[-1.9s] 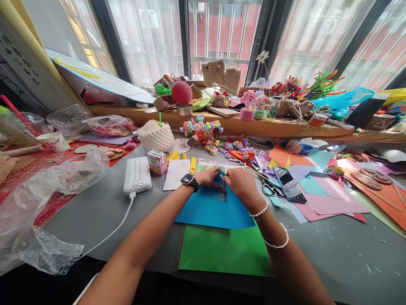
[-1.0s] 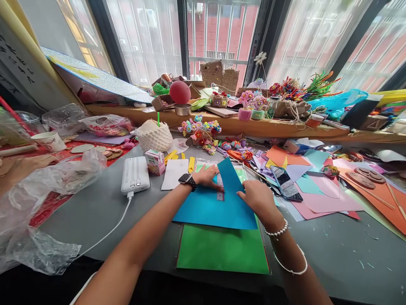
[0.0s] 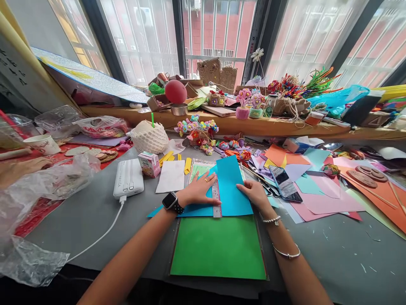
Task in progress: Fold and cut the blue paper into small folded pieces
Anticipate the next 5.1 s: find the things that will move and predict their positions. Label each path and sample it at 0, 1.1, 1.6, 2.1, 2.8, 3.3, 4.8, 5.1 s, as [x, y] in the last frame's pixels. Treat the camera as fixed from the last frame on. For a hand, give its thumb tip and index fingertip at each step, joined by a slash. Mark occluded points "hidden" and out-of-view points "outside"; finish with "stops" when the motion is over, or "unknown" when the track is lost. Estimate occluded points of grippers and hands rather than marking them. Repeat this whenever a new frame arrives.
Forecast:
blue rectangular paper strip: [233, 186] [233, 187] [234, 189] [234, 187] [234, 188] [234, 187] [203, 184] [225, 195]
right hand: [237, 185]/[248, 191] [237, 184]/[241, 191] [237, 183]/[245, 192] [237, 182]/[241, 189] [237, 182]/[238, 188] [236, 180]/[238, 187] [234, 205]/[231, 214] [236, 206]/[236, 201]

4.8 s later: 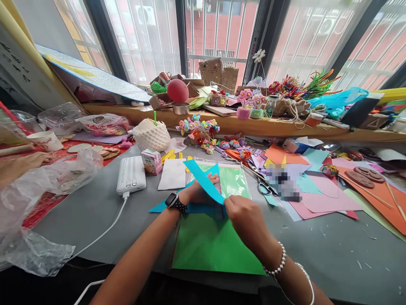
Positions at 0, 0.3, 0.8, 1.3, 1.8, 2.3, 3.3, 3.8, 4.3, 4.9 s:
blue rectangular paper strip: [205, 181] [226, 192] [227, 180] [232, 183] [232, 183] [227, 176] [229, 177] [226, 152] [243, 164] [229, 165]
small clear pink ruler: hidden [218, 201] [219, 200] [218, 200] [219, 200] [218, 200] [218, 200] [218, 200] [208, 191] [208, 188]
right hand: [234, 202]/[232, 211] [237, 203]/[237, 199] [255, 202]/[242, 197] [245, 198]/[241, 200] [243, 197]/[241, 200] [229, 190]/[231, 192] [234, 188]/[230, 182] [238, 150]/[240, 151] [253, 156]/[253, 159] [238, 162]/[238, 162]

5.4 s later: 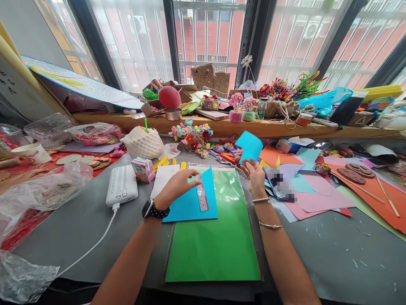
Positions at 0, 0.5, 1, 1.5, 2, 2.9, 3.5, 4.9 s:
blue paper folded into a triangle: [193, 203] [193, 203] [193, 203] [197, 203] [195, 204] [183, 171] [189, 156] [204, 169]
blue rectangular paper strip: [249, 147] [268, 172] stops
small clear pink ruler: [202, 195] [200, 190] [198, 184] [195, 177] [195, 177] hidden hidden hidden
slim metal craft knife: hidden hidden hidden hidden [240, 162] [226, 174] [223, 175] [235, 165]
left hand: [201, 184]/[200, 176] [201, 205]/[204, 188] [198, 201]/[201, 190] [191, 209]/[180, 193] [180, 196]/[176, 197] [162, 172]/[159, 173] [176, 157]/[173, 153] [193, 170]/[192, 167]
right hand: [246, 162]/[249, 161] [238, 168]/[236, 164] [234, 165]/[230, 165] [232, 164]/[232, 165] [236, 160]/[233, 161] [230, 181]/[232, 181] [230, 182]/[231, 185] [225, 173]/[228, 179]

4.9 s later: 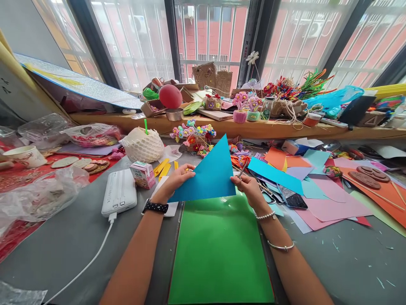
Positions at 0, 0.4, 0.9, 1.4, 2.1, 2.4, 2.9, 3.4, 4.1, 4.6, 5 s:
blue paper folded into a triangle: [209, 175] [204, 169] [204, 169] [205, 170] [205, 169] [205, 169] [204, 169] [204, 167] [207, 170] stops
slim metal craft knife: [242, 170] [236, 176] [229, 181] [230, 185] [230, 186] hidden hidden hidden hidden hidden hidden
right hand: [232, 179]/[234, 185] [230, 180]/[232, 192] [230, 190]/[228, 203] [229, 190]/[229, 203] [228, 190]/[231, 203] [228, 189]/[231, 202] [229, 187]/[230, 200] [229, 187]/[231, 198] [235, 190]/[230, 201] stops

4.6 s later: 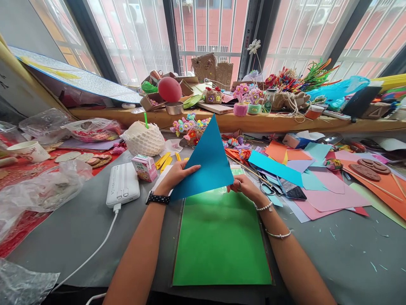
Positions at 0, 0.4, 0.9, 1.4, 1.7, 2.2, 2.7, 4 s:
blue paper folded into a triangle: [207, 164] [207, 164] [207, 163] [206, 163] [206, 163] [208, 165] [208, 167] [211, 173]
left hand: [201, 168]/[199, 170] [201, 168]/[199, 171] [201, 167]/[199, 170] [201, 167]/[198, 171] [201, 167]/[198, 171] [201, 169]/[198, 172] [202, 170]/[198, 174] [205, 174]/[198, 179]
right hand: [235, 181]/[229, 193] [234, 179]/[230, 192] [233, 177]/[229, 191] [233, 177]/[229, 191] [232, 177]/[229, 190] [239, 179]/[228, 194] [239, 178]/[229, 193] [236, 179]/[237, 188]

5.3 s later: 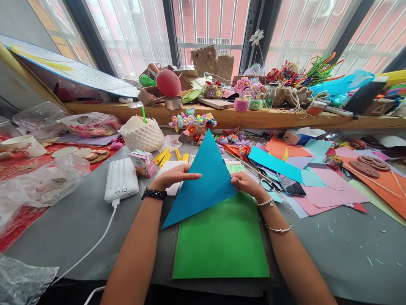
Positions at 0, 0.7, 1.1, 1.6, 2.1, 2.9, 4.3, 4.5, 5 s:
blue paper folded into a triangle: [205, 182] [204, 186] [205, 187] [207, 193] [207, 193] [207, 194] [206, 201] [204, 201] [203, 205]
slim metal craft knife: hidden hidden hidden [229, 177] [230, 178] hidden [232, 184] stops
left hand: [202, 179]/[188, 182] [205, 181]/[198, 185] [205, 183]/[198, 187] [206, 186]/[188, 183] [206, 186]/[189, 183] [207, 187]/[189, 183] [211, 175]/[199, 178] [211, 173]/[203, 179] [212, 176]/[208, 180]
right hand: [230, 179]/[236, 188] [231, 181]/[236, 189] [231, 181]/[236, 188] [232, 181]/[236, 191] [233, 182]/[235, 191] [230, 180]/[235, 189] [228, 183]/[228, 195] [227, 183]/[230, 194] [229, 184]/[232, 194]

